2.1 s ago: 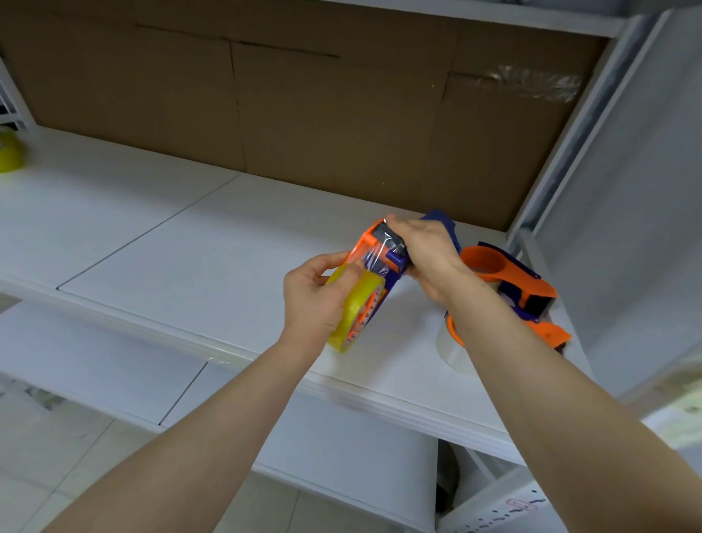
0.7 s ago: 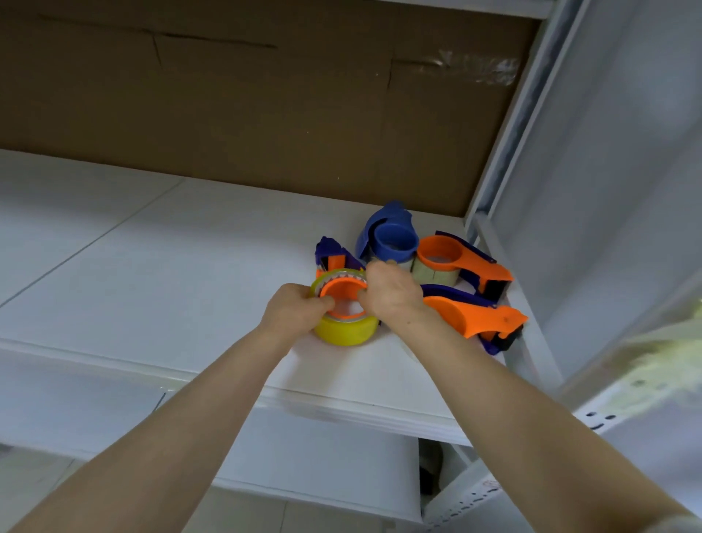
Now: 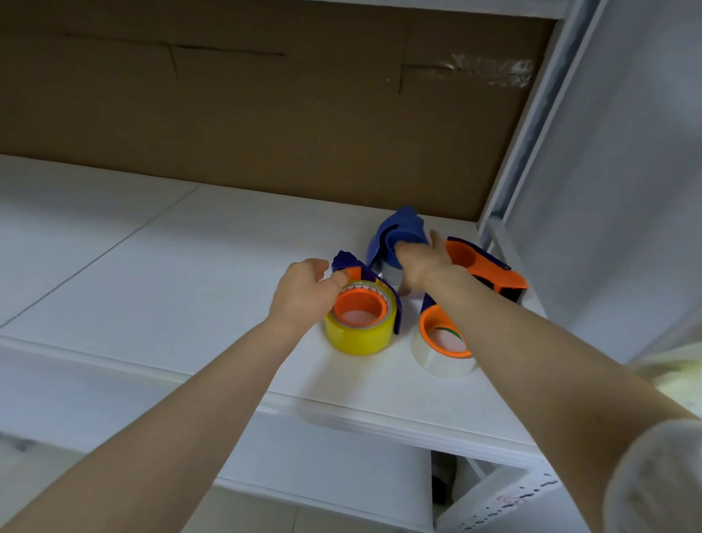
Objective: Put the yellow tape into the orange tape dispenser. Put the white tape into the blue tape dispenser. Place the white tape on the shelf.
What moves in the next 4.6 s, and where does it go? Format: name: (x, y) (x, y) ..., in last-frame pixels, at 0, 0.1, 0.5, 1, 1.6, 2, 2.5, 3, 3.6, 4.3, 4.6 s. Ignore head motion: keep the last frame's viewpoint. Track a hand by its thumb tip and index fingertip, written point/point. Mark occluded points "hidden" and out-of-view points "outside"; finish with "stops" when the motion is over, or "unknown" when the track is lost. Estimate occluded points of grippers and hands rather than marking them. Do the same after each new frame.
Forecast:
orange tape dispenser: (360, 286) (360, 286) (360, 286) (360, 286) (385, 240) (384, 241) (389, 237) stops
yellow tape roll with patterned core: (360, 320) (360, 320) (360, 320) (360, 320) (378, 269) (388, 268) (382, 255) stops
blue tape dispenser: (396, 234) (395, 235) (388, 186) (300, 191) (294, 216) (344, 261) (364, 285) (361, 312) (356, 307) stops
white tape roll: (392, 273) (389, 272) (398, 200) (328, 219) (312, 245) (345, 291) (345, 310) (333, 271) (99, 278) outside outside
left hand: (344, 266)/(325, 256) (343, 262)/(326, 251) (327, 230)/(332, 234) (320, 230)/(328, 228) (294, 251)/(299, 249) (324, 286)/(330, 292) (330, 294)/(326, 307) (311, 250)/(314, 262) outside/(36, 295) outside outside
right hand: (399, 288)/(400, 254) (401, 287)/(398, 258) (393, 199)/(395, 195) (354, 220)/(343, 209) (400, 253)/(401, 248) (389, 227)/(397, 235) (367, 271)/(365, 274) (372, 264)/(357, 239) (54, 284)/(113, 292) outside outside

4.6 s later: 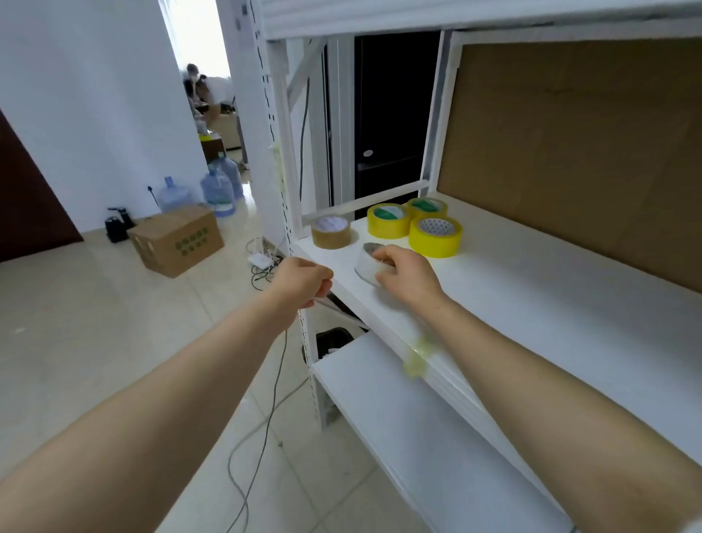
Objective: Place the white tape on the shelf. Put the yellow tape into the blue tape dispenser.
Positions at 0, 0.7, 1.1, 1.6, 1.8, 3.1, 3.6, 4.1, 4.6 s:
white tape roll: (374, 264) (364, 252) stops
yellow tape roll with green core: (388, 220) (388, 220) (384, 212) (466, 195) (602, 279) hidden hidden hidden hidden
left hand: (329, 271)/(334, 277) (342, 196)/(349, 200) (348, 194)/(347, 193) (455, 176)/(459, 184) (596, 270)/(594, 283) unknown
right hand: (383, 272)/(373, 253) (376, 215)/(376, 207) (382, 206)/(388, 207) (463, 210)/(469, 202) (616, 292)/(603, 277) unknown

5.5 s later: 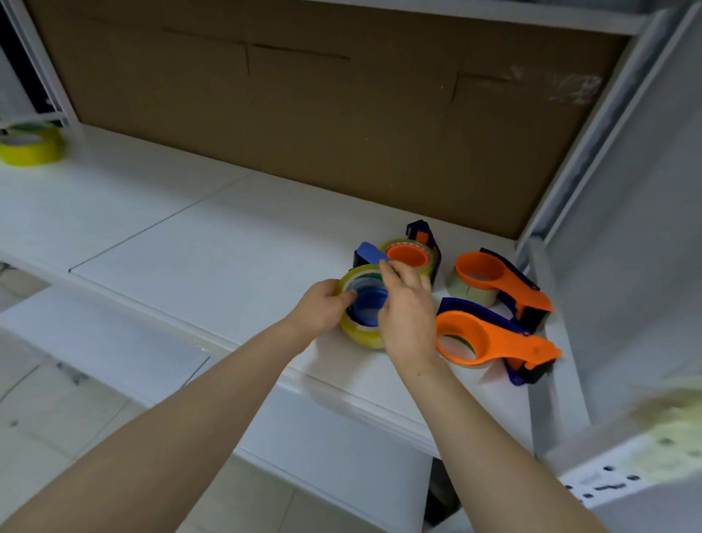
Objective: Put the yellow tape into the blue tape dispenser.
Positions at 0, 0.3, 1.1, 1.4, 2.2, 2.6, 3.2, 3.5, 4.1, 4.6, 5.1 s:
blue tape dispenser: (370, 288) (375, 288) (368, 268) (351, 270) (368, 252) (356, 261) (337, 255) (332, 252) (346, 252) (351, 251) (356, 253)
yellow tape roll with green core: (366, 306) (371, 309) (349, 291) (343, 299) (366, 300) (361, 312) (353, 302) (354, 298) (359, 299) (361, 303) (365, 303)
left hand: (351, 294)/(355, 298) (358, 286)/(349, 296) (348, 248)/(355, 264) (341, 267)/(347, 276) (360, 286)/(367, 291) (385, 270)/(328, 228) (341, 232)/(337, 229) (346, 229)/(329, 226) (366, 229)/(342, 230) (372, 232)/(347, 227) (381, 236)/(347, 228)
right hand: (393, 300)/(385, 253) (402, 303)/(391, 262) (374, 289)/(391, 261) (371, 295)/(377, 277) (379, 296)/(381, 270) (371, 309)/(369, 278) (358, 263)/(350, 277) (357, 274)/(348, 271) (368, 287)/(368, 272) (359, 255)/(352, 265) (370, 294)/(357, 270)

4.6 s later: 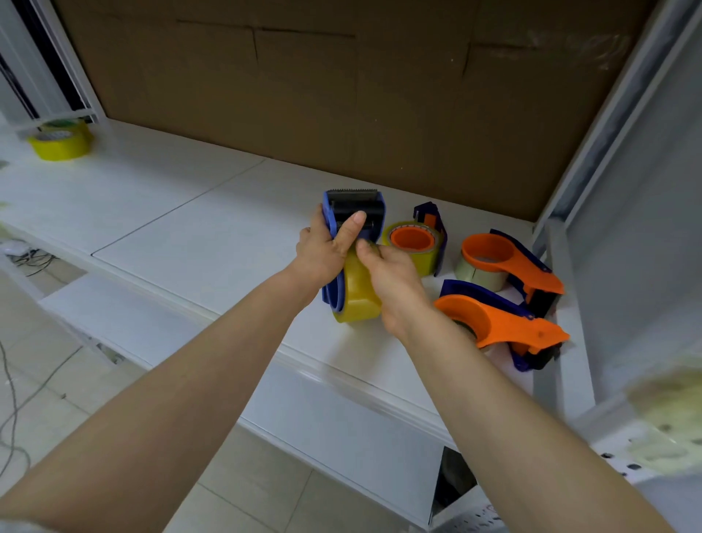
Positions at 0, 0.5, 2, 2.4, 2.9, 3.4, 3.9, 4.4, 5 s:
blue tape dispenser: (351, 233) (356, 234) (346, 231) (335, 233) (345, 235) (339, 232) (334, 251) stops
yellow tape roll with green core: (358, 284) (361, 284) (369, 269) (355, 270) (373, 262) (371, 266) (361, 277) (356, 276) (362, 277)
left hand: (366, 211)/(347, 208) (375, 214)/(347, 210) (361, 250)/(359, 261) (359, 269)/(358, 260) (341, 254)/(340, 253) (354, 265)/(357, 258) (356, 267)/(352, 257) stops
right hand: (354, 235)/(346, 245) (364, 274)/(353, 250) (341, 284)/(368, 244) (346, 281)/(355, 250) (359, 286)/(378, 230) (347, 282)/(378, 228) (364, 242)/(362, 241) (361, 243)/(365, 245) (377, 227)/(377, 231)

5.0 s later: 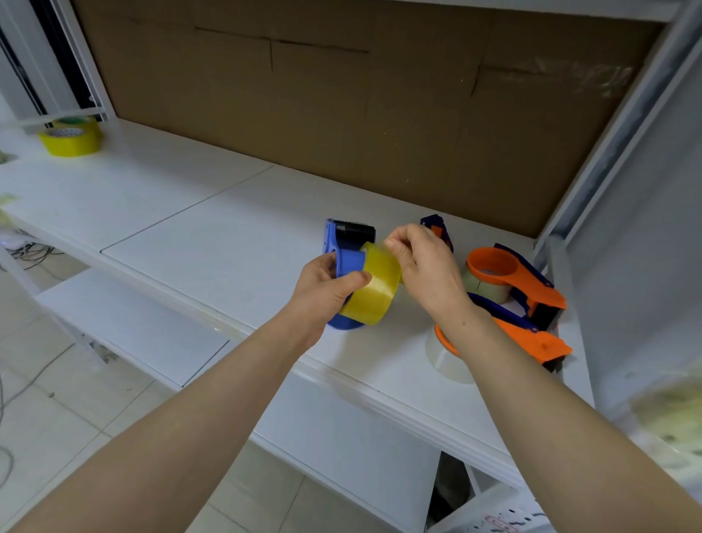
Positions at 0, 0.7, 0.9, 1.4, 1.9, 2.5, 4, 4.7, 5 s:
blue tape dispenser: (347, 258) (334, 266) (336, 260) (341, 239) (330, 261) (325, 256) (336, 320) stops
yellow tape roll with green core: (373, 285) (417, 273) (394, 281) (362, 273) (362, 290) (339, 296) (314, 298) stops
left hand: (368, 276)/(364, 263) (341, 276)/(346, 252) (337, 245)/(356, 249) (383, 291)/(365, 250) (346, 286)/(352, 277) (339, 307)/(331, 281) (301, 298)/(290, 259) (308, 304)/(287, 264) (326, 310)/(292, 274)
right hand: (390, 236)/(389, 241) (407, 264)/(422, 225) (418, 264)/(389, 234) (397, 251)/(393, 221) (367, 274)/(381, 252) (356, 289)/(367, 268) (331, 255)/(332, 260) (344, 262)/(346, 271) (353, 265)/(357, 275)

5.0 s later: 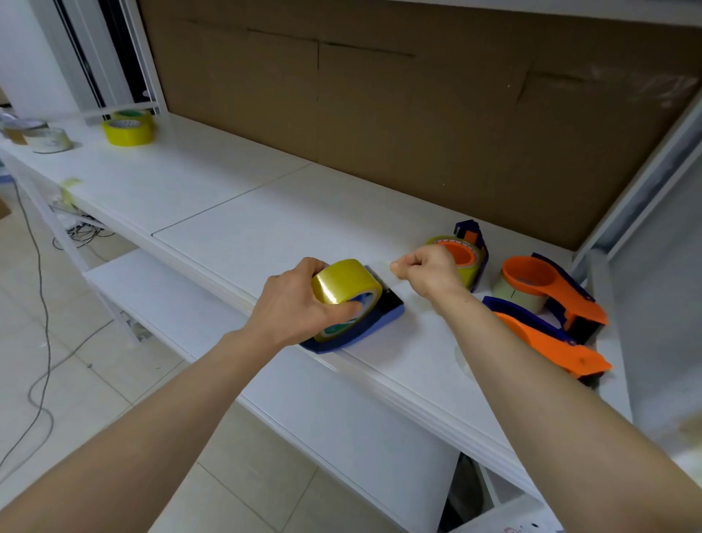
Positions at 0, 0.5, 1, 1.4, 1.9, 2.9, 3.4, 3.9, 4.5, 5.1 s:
blue tape dispenser: (365, 314) (380, 257) (371, 252) (371, 248) (373, 254) (404, 257) (399, 254) (406, 256) (412, 259) (414, 260)
yellow tape roll with green core: (347, 296) (356, 279) (354, 287) (356, 294) (360, 303) (394, 290) (393, 291) (392, 293) stops
left hand: (363, 304)/(331, 267) (382, 307)/(345, 279) (359, 259)/(344, 247) (365, 266)/(363, 272) (347, 255)/(355, 249) (377, 247)/(389, 247) (432, 286)/(377, 258) (438, 268)/(378, 257) (431, 246)/(396, 244) (428, 249)/(393, 244)
right hand: (389, 264)/(392, 273) (398, 218)/(398, 221) (384, 226)/(388, 228) (379, 264)/(382, 269) (380, 263)/(387, 261) (416, 241)/(428, 247) (408, 230)/(419, 233) (412, 218)/(421, 223) (418, 207)/(428, 212) (418, 195)/(429, 201)

